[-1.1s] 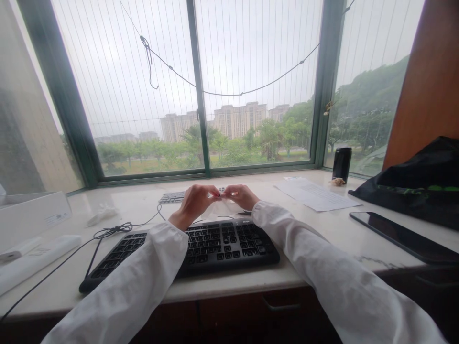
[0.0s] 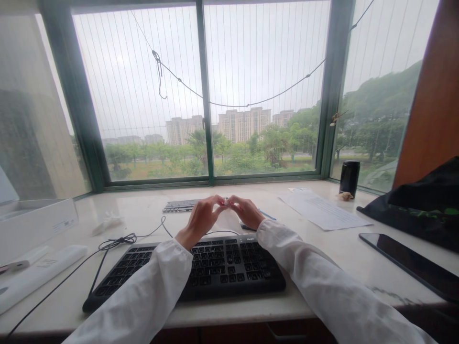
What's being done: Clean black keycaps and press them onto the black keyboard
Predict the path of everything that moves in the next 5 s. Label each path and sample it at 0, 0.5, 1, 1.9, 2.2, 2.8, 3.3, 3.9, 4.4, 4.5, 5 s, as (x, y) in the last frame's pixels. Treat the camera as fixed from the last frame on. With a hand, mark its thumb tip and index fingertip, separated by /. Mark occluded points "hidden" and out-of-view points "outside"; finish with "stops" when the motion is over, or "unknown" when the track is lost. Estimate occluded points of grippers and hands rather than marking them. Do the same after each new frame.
white cleaning wipe: (227, 219) (227, 217) (226, 218) (222, 222) (223, 222) (223, 222) (224, 223) (221, 223) stops
left hand: (228, 206)/(227, 204) (226, 203)/(226, 200) (225, 204)/(226, 198) (226, 205)/(227, 201) (229, 208)/(227, 204) (230, 211)/(227, 206) (230, 211)/(226, 207) (229, 209)/(226, 204) (228, 211)/(227, 202) (229, 213)/(228, 202) (230, 217)/(229, 202)
right hand: (227, 204)/(225, 206) (226, 204)/(225, 204) (227, 205)/(224, 205) (232, 204)/(228, 203) (232, 199)/(230, 203) (228, 210)/(230, 215) (226, 208)/(230, 218) (234, 214)/(231, 213) (230, 209)/(227, 205) (228, 211)/(227, 208) (232, 214)/(229, 210)

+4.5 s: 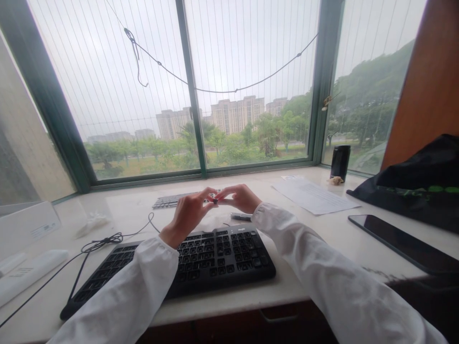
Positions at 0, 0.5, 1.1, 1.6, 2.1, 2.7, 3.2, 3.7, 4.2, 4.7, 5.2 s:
black keycap: (215, 201) (217, 200) (248, 237) stops
left hand: (218, 204)/(217, 194) (219, 209)/(218, 194) (211, 213)/(210, 212) (211, 214)/(211, 214) stops
right hand: (216, 203)/(215, 199) (220, 205)/(218, 201) (247, 241)/(248, 236) (249, 243)/(248, 235) (251, 241)/(246, 234) (252, 241)/(247, 236) (252, 241)/(247, 235) (253, 237)/(247, 237) (251, 241)/(247, 235) stops

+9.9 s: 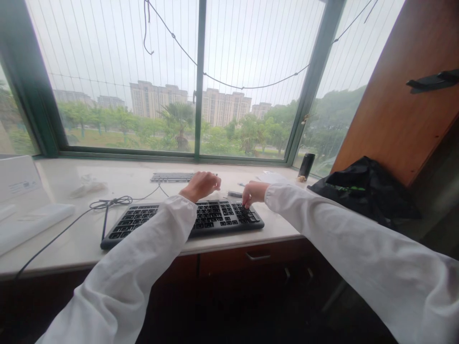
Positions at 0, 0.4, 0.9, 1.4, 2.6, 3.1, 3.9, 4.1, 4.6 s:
left hand: (218, 187)/(219, 188) (218, 187)/(219, 189) (218, 187)/(219, 189) (219, 188)/(219, 189) (219, 189)/(219, 190) (219, 188)/(219, 189) (216, 186)/(216, 188) (216, 186)/(213, 189) (210, 185)/(208, 187)
right hand: (247, 209)/(242, 206) (247, 208)/(243, 205) (246, 208)/(242, 204) (247, 209)/(243, 206) (246, 215)/(243, 206) (248, 212)/(243, 207) (250, 217)/(247, 203) (257, 229)/(251, 207) (255, 230)/(248, 207)

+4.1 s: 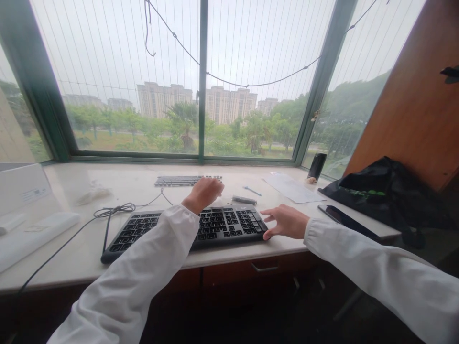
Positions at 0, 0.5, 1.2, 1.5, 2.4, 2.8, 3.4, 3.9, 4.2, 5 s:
white cleaning wipe: (217, 202) (214, 200) (216, 202) (218, 201) (219, 201) (222, 202) (224, 198) (221, 192) stops
left hand: (219, 192)/(217, 195) (214, 190)/(212, 192) (211, 192)/(207, 194) (210, 192)/(207, 195) (213, 191)/(208, 193) (214, 205)/(211, 204) (222, 199)/(218, 202) (229, 183)/(223, 187) (229, 183)/(222, 188) (227, 184)/(220, 190)
right hand: (264, 240)/(257, 214) (262, 240)/(254, 214) (232, 178)/(233, 178) (222, 178)/(223, 175) (224, 178)/(224, 178) (225, 177)/(225, 177) (228, 188)/(228, 189) (225, 187)/(226, 189) (225, 184)/(222, 185) (224, 189)/(222, 184)

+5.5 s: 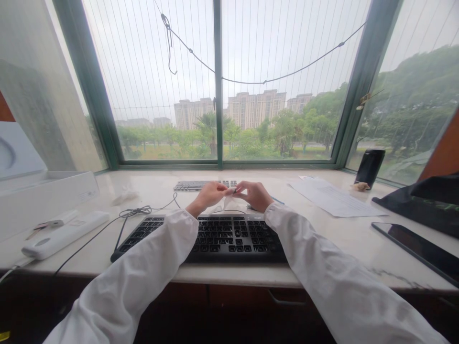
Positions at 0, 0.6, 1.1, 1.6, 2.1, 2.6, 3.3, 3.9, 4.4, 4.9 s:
black keycap: (235, 191) (234, 185) (234, 186) (234, 188) (243, 194) (261, 222) (261, 220) (251, 207) stops
white cleaning wipe: (229, 201) (228, 193) (228, 200) (228, 202) (225, 205) (223, 205) (230, 208) (238, 214) (238, 212) hidden
left hand: (236, 190)/(230, 197) (228, 186)/(232, 181) (236, 189)/(237, 186) (235, 193)/(236, 186) (228, 194)/(229, 193) (226, 195)/(228, 195) (233, 202)/(235, 204) (250, 207)/(250, 207) stops
right hand: (232, 195)/(234, 191) (237, 187)/(234, 186) (235, 186)/(234, 187) (235, 192)/(234, 188) (242, 197)/(241, 193) (263, 225)/(261, 219) (261, 225)/(258, 218) (252, 210)/(249, 207) stops

